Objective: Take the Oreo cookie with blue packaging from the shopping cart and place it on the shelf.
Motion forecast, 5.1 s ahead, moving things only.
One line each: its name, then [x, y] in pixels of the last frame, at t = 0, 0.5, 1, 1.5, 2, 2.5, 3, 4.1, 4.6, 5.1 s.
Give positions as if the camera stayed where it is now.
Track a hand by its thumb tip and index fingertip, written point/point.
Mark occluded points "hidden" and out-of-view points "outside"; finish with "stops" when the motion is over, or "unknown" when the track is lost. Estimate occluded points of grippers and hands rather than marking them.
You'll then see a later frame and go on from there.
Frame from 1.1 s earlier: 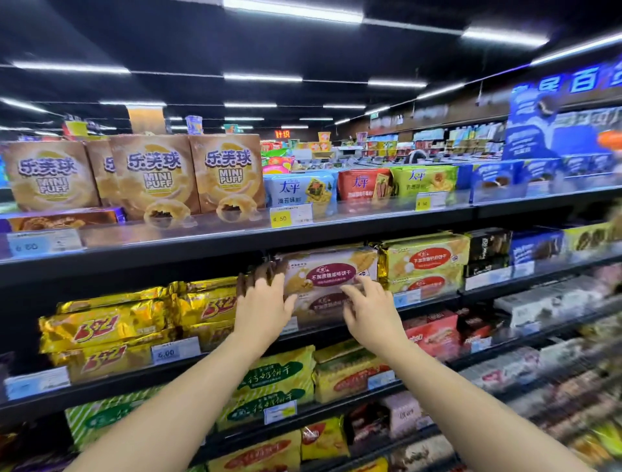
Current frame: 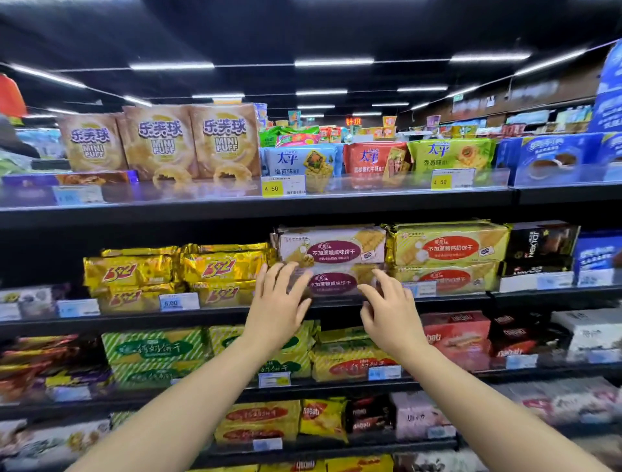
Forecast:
left hand: [306, 300]/[304, 273] [400, 306]/[395, 278] [424, 300]/[409, 272] [426, 302]/[408, 272] [414, 324]/[405, 295] [313, 388]/[308, 364] [223, 376]/[207, 353] [196, 397]/[187, 368] [127, 397]/[127, 371] [116, 405]/[126, 378]
right hand: [369, 308]/[365, 292] [451, 302]/[452, 276] [469, 300]/[472, 270] [475, 286]/[480, 262] [455, 315]/[455, 286] [363, 375]/[359, 347] [303, 366]/[309, 363] [262, 385]/[269, 361] [177, 397]/[187, 368] [177, 400]/[189, 377]

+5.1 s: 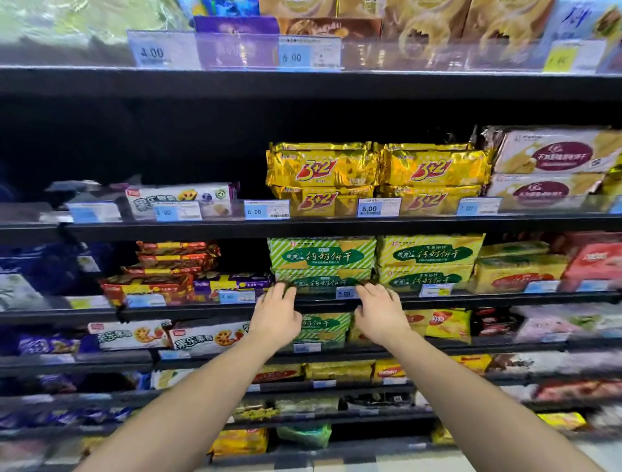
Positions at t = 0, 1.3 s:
left hand: [296, 307]/[291, 283] [283, 351]/[281, 335]
right hand: [359, 304]/[357, 284] [340, 353]/[336, 333]

